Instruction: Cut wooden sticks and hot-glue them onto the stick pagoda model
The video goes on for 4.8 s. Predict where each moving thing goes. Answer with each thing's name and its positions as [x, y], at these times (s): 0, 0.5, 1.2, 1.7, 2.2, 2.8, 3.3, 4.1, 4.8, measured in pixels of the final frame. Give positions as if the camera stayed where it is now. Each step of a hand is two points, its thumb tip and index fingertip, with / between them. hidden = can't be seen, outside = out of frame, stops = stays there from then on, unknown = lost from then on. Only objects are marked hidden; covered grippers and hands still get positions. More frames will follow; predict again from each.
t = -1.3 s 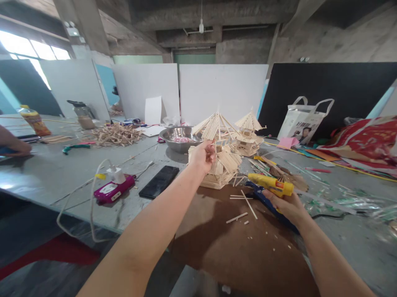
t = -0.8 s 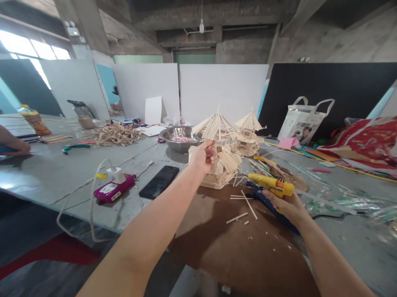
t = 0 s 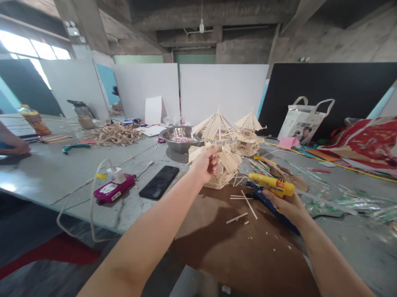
yellow hot glue gun: [274, 185] [277, 183] [279, 181] [282, 179] [288, 178] stops
thin wooden stick: [220, 148] [239, 182] [245, 196] [245, 195] [246, 196] hidden hidden hidden hidden
thin wooden stick: [249, 205] [249, 205] [249, 205] [249, 205] [249, 205] [252, 198] [254, 193] [255, 178] [228, 147]
left hand: [219, 149]/[213, 158] [243, 189]/[239, 194] [246, 204]/[235, 210] [241, 199]/[232, 206] [244, 197]/[238, 203] [254, 208]/[248, 202] [248, 202]/[247, 199] [253, 182]/[251, 180] [231, 154]/[233, 160]
right hand: [264, 192]/[264, 189] [266, 189]/[270, 192] [269, 186]/[272, 191] [272, 183]/[275, 187] [278, 179]/[280, 182] [277, 181]/[279, 183] [276, 182]/[278, 184] [275, 185]/[275, 181] [273, 186]/[274, 183]

